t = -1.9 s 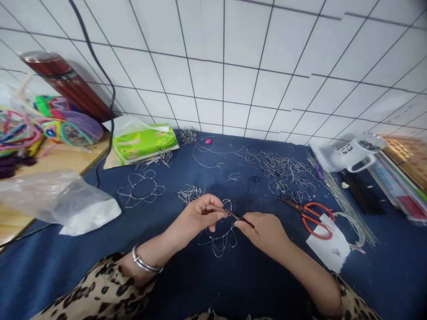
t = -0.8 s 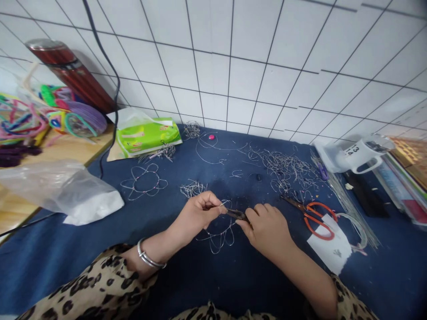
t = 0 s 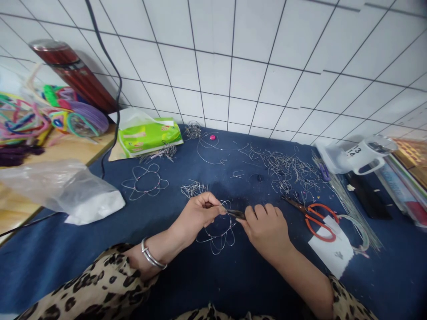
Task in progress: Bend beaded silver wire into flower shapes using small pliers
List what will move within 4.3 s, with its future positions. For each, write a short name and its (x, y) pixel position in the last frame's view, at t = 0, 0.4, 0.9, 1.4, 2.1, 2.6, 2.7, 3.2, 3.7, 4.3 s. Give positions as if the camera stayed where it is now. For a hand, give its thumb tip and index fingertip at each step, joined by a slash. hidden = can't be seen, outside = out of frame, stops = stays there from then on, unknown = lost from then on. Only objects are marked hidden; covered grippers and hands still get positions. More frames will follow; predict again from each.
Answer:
beaded silver wire flower: (218, 228) (217, 228) (218, 226) (220, 224) (220, 222) (220, 220) (220, 220) (220, 220) (223, 219) (224, 220)
right hand: (243, 220)/(249, 211) (241, 219)/(246, 206) (244, 216)/(248, 205) (243, 215)/(247, 204) stops

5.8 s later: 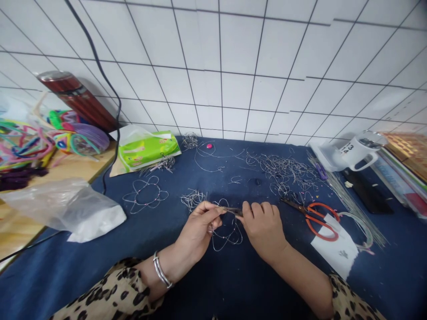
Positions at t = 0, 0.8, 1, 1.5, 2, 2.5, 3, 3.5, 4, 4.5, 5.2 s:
beaded silver wire flower: (225, 226) (228, 224) (228, 224) (228, 224) (229, 225) (228, 226) (227, 227) (226, 228) (227, 237) stops
left hand: (223, 209)/(218, 212) (224, 209)/(220, 210) (224, 209)/(220, 211) (224, 209)/(220, 211) (225, 209)/(222, 211) (225, 210)/(221, 212) (227, 211)/(225, 206) (226, 216)/(235, 200) (226, 215)/(229, 216) (223, 211)/(224, 213) (223, 210)/(225, 211)
right hand: (241, 217)/(245, 203) (244, 216)/(247, 201) (244, 216)/(247, 202) (243, 216)/(247, 202) (244, 215)/(247, 201) (244, 217)/(248, 203) (246, 217)/(250, 205) (248, 220)/(253, 212) (244, 222)/(249, 212) stops

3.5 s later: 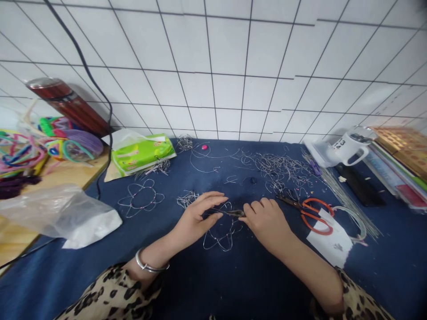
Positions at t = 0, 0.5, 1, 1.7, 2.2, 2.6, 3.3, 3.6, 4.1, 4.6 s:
beaded silver wire flower: (222, 227) (222, 236) (223, 234) (222, 233) (222, 231) stops
left hand: (220, 215)/(228, 199) (220, 214)/(224, 215) (217, 210)/(219, 213) (217, 209)/(219, 210) (216, 206)/(217, 209) stops

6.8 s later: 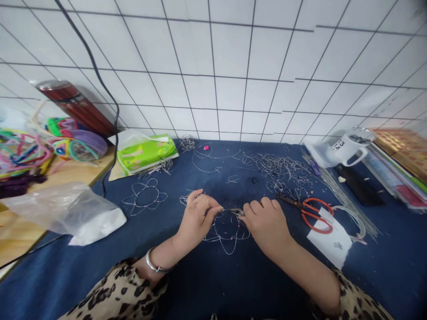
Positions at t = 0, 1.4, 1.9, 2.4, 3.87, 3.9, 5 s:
left hand: (219, 206)/(220, 210) (220, 208)/(220, 211) (219, 210)/(220, 212) (220, 210)/(221, 212) (222, 216)/(223, 217) (222, 216)/(223, 217) (222, 212)/(227, 208)
right hand: (243, 214)/(249, 212) (239, 218)/(245, 214) (241, 218)/(247, 215) (242, 219)/(247, 216) (227, 220)/(230, 221) (227, 220)/(230, 221) (233, 215)/(234, 219)

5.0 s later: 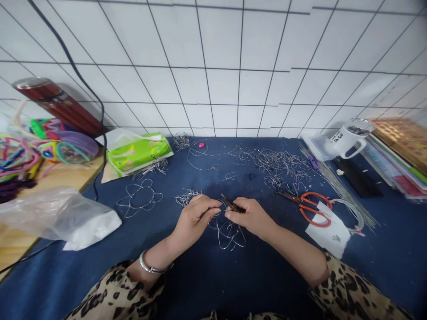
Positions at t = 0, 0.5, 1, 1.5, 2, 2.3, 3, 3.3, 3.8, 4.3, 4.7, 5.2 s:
small dark pliers: (234, 206) (236, 204) (237, 202) (234, 208) (243, 199) (240, 203) (239, 203) (238, 203) (238, 205) (232, 209) (236, 205) (231, 211)
left hand: (218, 210)/(223, 207) (214, 208)/(220, 206) (215, 209)/(219, 205) (213, 208)/(216, 207) (215, 210)/(219, 207) (216, 212)/(220, 209) (217, 213)/(227, 213) (215, 208)/(218, 208) (215, 203)/(213, 201) (218, 205)/(215, 204) (221, 209)/(222, 204) (219, 211)/(224, 213)
right hand: (229, 214)/(230, 217) (230, 211)/(231, 214) (232, 209)/(230, 212) (231, 214)/(229, 214) (235, 204)/(233, 204) (233, 209)/(231, 208) (234, 207)/(231, 202) (233, 208)/(231, 203) (233, 208)/(228, 205) (226, 211)/(230, 214) (230, 208)/(237, 214) (225, 215)/(232, 218)

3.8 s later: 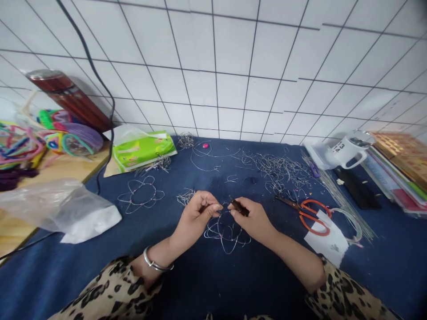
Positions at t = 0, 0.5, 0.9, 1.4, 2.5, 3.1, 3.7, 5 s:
small dark pliers: (240, 208) (234, 212) (238, 208) (232, 214) (241, 208) (254, 210) (253, 210) (227, 209)
beaded silver wire flower: (226, 228) (226, 231) (230, 231) (226, 236) (223, 232) (220, 227) (218, 228) (216, 225)
left hand: (218, 205)/(216, 203) (221, 208)/(218, 206) (224, 212)/(224, 207) (222, 214)/(226, 216) (219, 208)/(220, 211) (214, 204)/(215, 207) (212, 206)/(214, 209) (210, 201)/(211, 206)
right hand: (235, 211)/(230, 208) (228, 213)/(232, 217) (232, 211)/(239, 218) (227, 217)/(233, 221) (232, 211)/(231, 210) (244, 213)/(245, 202) (247, 217)/(243, 204) (228, 215)/(235, 207)

